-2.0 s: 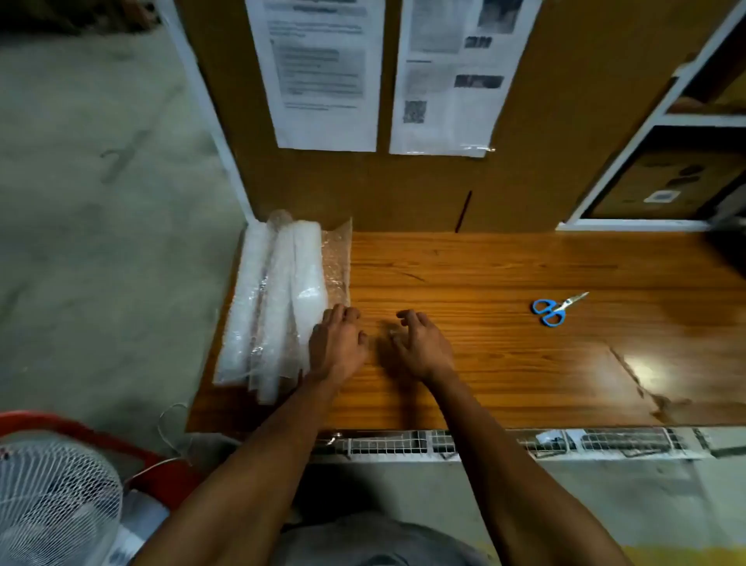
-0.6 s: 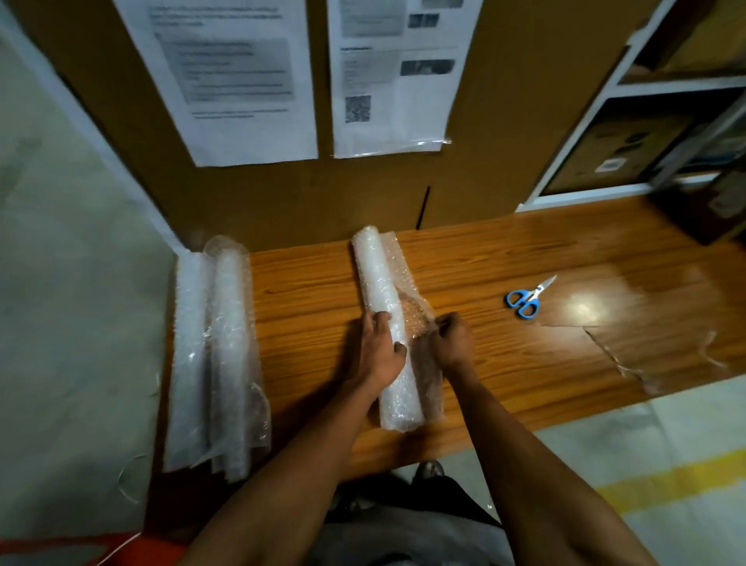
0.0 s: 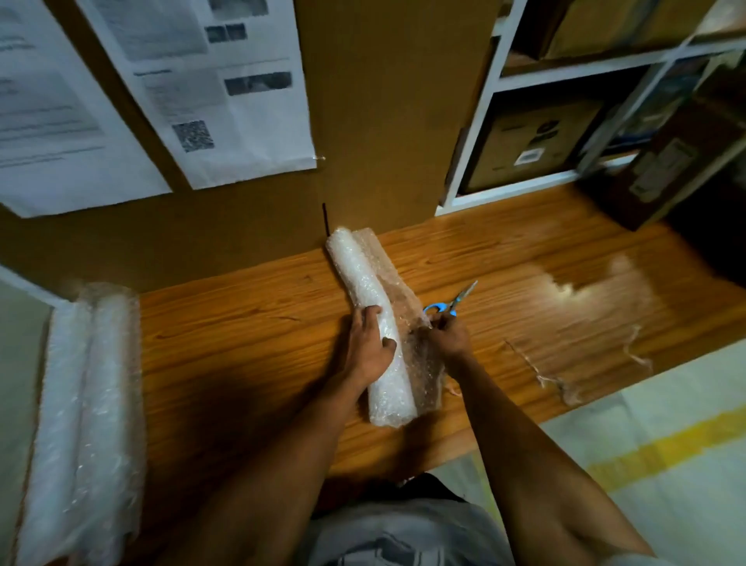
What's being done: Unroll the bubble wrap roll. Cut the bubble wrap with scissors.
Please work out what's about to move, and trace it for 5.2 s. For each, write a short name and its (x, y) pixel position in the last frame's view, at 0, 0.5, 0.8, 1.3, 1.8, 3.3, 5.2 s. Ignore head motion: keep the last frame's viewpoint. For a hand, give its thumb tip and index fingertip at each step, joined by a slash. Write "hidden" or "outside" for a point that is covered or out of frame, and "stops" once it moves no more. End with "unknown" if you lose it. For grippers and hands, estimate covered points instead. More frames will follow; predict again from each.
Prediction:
bubble wrap roll: (375, 324) (374, 324) (363, 333) (362, 336) (349, 342) (307, 348) (304, 345)
blue-handled scissors: (450, 306) (448, 300) (466, 299) (488, 305) (488, 305) (488, 305) hidden
left hand: (390, 341)/(382, 311) (379, 335)/(384, 309) (378, 339)/(363, 315) (369, 343)/(361, 311) (350, 341)/(339, 312) (322, 382)/(306, 342) (420, 357)/(421, 351)
right hand: (419, 332)/(424, 327) (426, 309)/(434, 299) (441, 308)/(452, 305) (432, 331)/(444, 313) (430, 337)/(424, 309) (420, 310)/(435, 285) unknown

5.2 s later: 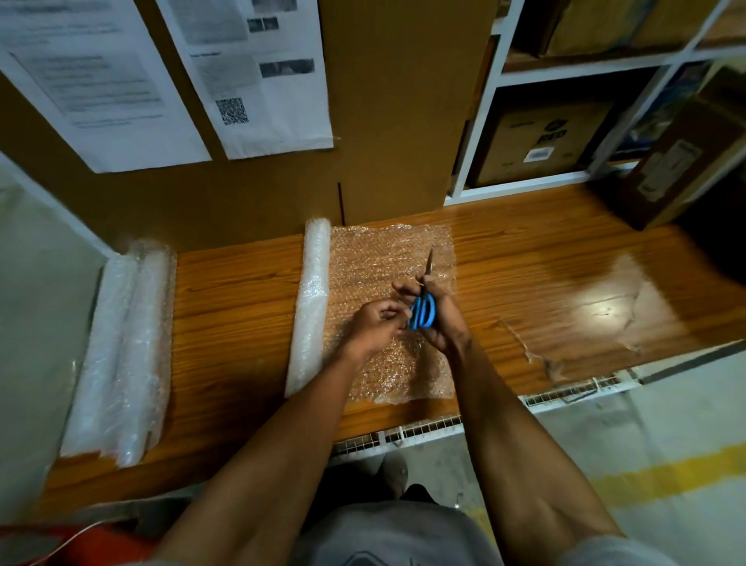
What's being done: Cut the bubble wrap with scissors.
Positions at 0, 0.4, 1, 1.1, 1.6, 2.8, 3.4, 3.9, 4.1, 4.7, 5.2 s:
blue-handled scissors: hidden (395, 333) (372, 376) (361, 387) (350, 428) (365, 437) (374, 418) (373, 413) (372, 411) (376, 402) (377, 394)
left hand: (410, 315)/(410, 311) (389, 345)/(393, 344) (386, 388)/(387, 381) (376, 397)/(376, 390) (357, 430)/(367, 439) (378, 439)/(375, 444) (385, 420)/(380, 429) (380, 419)/(382, 420) (381, 422)/(380, 417) (383, 405)/(386, 410) (387, 403)/(388, 404)

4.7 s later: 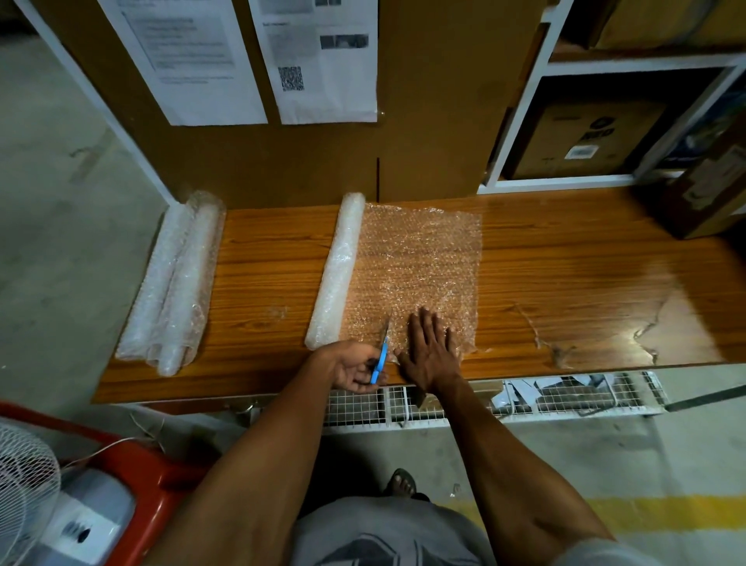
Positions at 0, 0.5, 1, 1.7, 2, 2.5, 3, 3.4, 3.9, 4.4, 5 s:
blue-handled scissors: (382, 351) (384, 346) (389, 339) (392, 332) (394, 329) (397, 317) (395, 313) (392, 303) (394, 302) (400, 288) (404, 282)
left hand: (389, 359)/(391, 366) (393, 359)/(393, 361) (395, 347)/(398, 353) (400, 343)/(399, 347) (399, 338)/(403, 345) (403, 325)/(403, 334) (402, 322)/(401, 331) (401, 309)/(400, 316) (397, 313)/(401, 314) (408, 295)/(408, 300) (409, 288)/(412, 292)
right hand: (398, 349)/(416, 314) (397, 347)/(418, 314) (397, 349)/(419, 313) (404, 332)/(423, 302) (406, 336)/(420, 302) (401, 342)/(422, 303) (410, 324)/(424, 299) (404, 329)/(424, 296) (412, 307)/(425, 290) (416, 297)/(423, 286) (417, 299)/(428, 270)

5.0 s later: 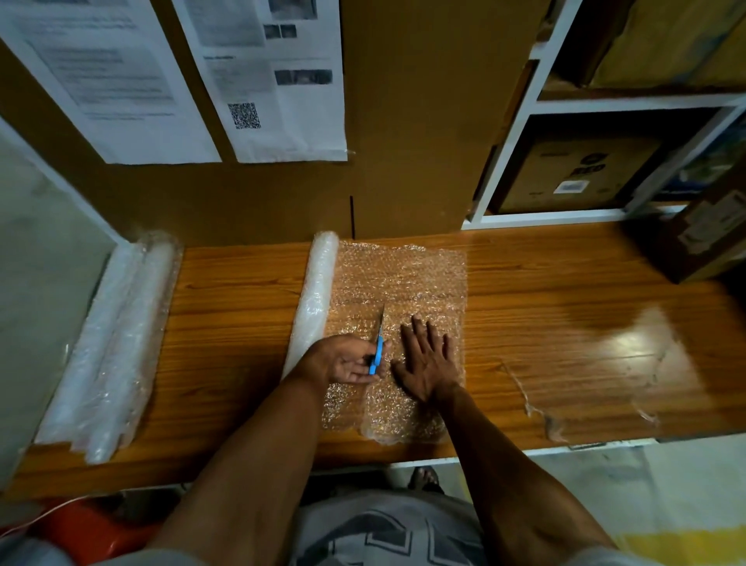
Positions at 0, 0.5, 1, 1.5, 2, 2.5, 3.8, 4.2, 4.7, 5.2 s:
blue-handled scissors: (379, 343) (378, 336) (381, 324) (382, 317) (385, 307) (386, 305) (391, 289) (391, 288) (395, 276) (391, 274)
left hand: (385, 350)/(388, 355) (383, 343)/(388, 346) (391, 325)/(388, 337) (393, 325)/(392, 331) (395, 307)/(394, 316) (391, 309)/(394, 315) (402, 283)/(402, 294) (395, 290)/(401, 292) (407, 269)/(405, 280) (395, 276)/(399, 279)
right hand: (394, 359)/(407, 323) (397, 341)/(405, 332) (396, 338)/(406, 304) (394, 326)/(405, 305) (395, 319)/(411, 289) (406, 308)/(411, 292) (412, 302)/(422, 278) stops

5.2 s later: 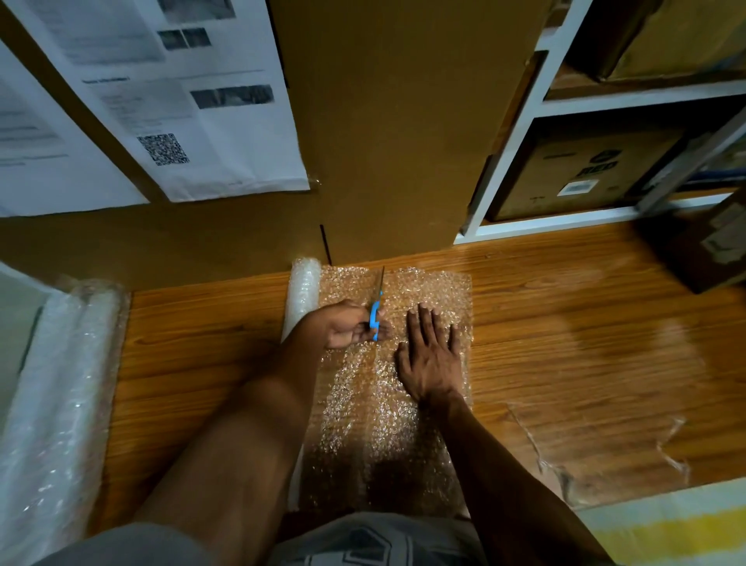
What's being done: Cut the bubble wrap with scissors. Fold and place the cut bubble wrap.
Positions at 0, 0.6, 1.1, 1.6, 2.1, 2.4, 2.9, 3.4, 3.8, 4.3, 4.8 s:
blue-handled scissors: (377, 308) (353, 327) (356, 327) (342, 351) stops
cut piece of bubble wrap: hidden (424, 390) (422, 395) (425, 396) (430, 395) (437, 392) (444, 399) (449, 398) (459, 402) (467, 387) (560, 345)
left hand: (380, 317)/(386, 319) (341, 343)/(336, 337) (360, 357)/(363, 359) (392, 367)/(386, 347) (397, 361)/(385, 355) (399, 355)/(398, 343) (413, 344)/(423, 336) (419, 346)/(426, 327) (415, 342)/(425, 330) (433, 332)/(437, 323) (521, 296)/(515, 288)
right hand: (402, 344)/(415, 311) (429, 363)/(445, 333) (454, 389)/(476, 369) (473, 381)/(499, 361) (480, 373)/(489, 360) (497, 368)/(501, 354) (515, 360)/(511, 343) (517, 369)/(524, 341) (538, 371)/(542, 352) (560, 355)/(559, 348) (638, 301)/(633, 302)

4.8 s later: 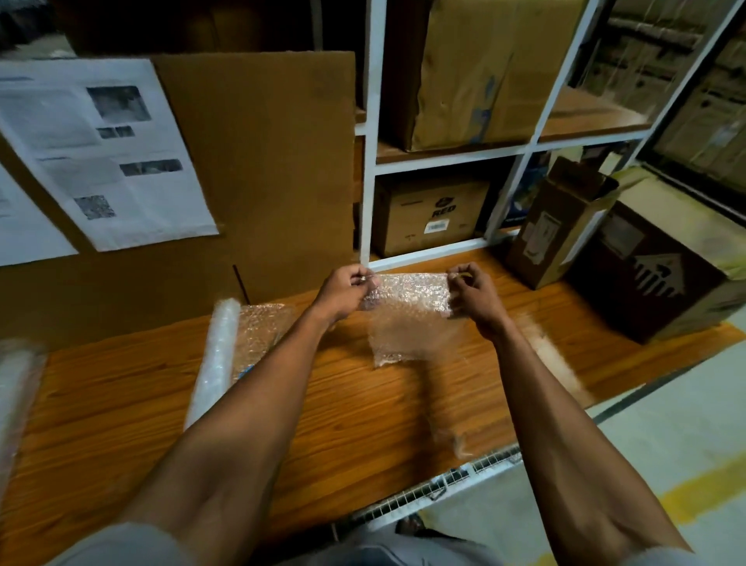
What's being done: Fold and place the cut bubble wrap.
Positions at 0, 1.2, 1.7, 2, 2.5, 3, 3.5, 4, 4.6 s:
cut piece of bubble wrap: (411, 316) (448, 322) (442, 304) (440, 294) stops
left hand: (376, 283)/(374, 281) (413, 284)/(413, 283) (406, 270)/(405, 272) (402, 264)/(400, 262) (425, 283)/(412, 265) (415, 300)/(412, 289) (426, 301)/(418, 292) (429, 303)/(420, 286) (357, 331)/(352, 326)
right hand: (451, 276)/(449, 277) (463, 275)/(466, 278) (455, 257)/(450, 259) (457, 243)/(456, 246) (467, 272)/(468, 262) (481, 288)/(480, 275) (476, 284)/(475, 276) (460, 299)/(456, 280) (396, 336)/(395, 329)

